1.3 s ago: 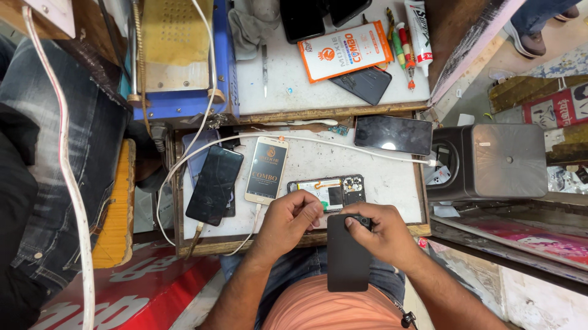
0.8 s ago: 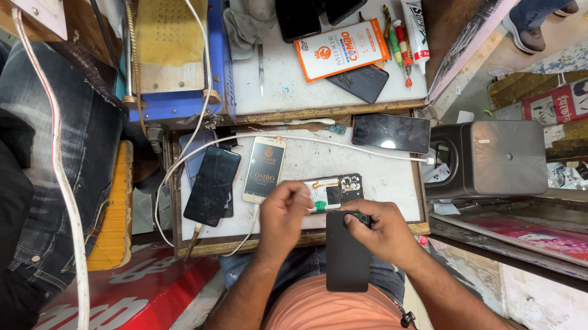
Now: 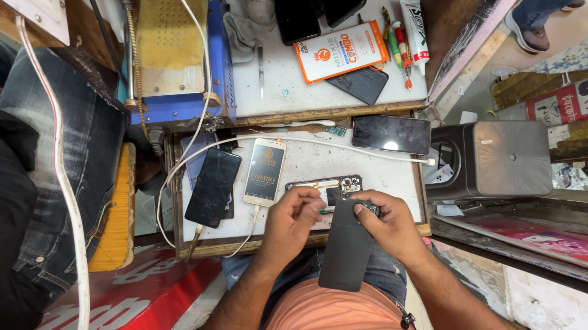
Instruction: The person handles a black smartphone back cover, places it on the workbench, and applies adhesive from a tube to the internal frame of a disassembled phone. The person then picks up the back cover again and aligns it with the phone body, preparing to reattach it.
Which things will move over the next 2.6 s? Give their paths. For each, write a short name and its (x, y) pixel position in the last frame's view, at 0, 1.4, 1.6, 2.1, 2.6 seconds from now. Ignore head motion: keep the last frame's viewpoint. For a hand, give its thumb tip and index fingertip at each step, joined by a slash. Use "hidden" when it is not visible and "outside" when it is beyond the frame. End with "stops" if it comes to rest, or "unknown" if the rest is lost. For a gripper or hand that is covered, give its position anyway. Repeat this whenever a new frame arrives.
black smartphone back cover: (346, 246) (348, 268) (349, 266) (349, 270) (352, 250)
left hand: (319, 204)/(321, 206) (325, 230)/(328, 235) (322, 233)/(324, 237) (326, 232)/(325, 238) (311, 215)/(313, 216)
right hand: (356, 210)/(348, 204) (336, 243)/(343, 236) (338, 244)/(345, 237) (336, 246)/(341, 238) (349, 228)/(356, 225)

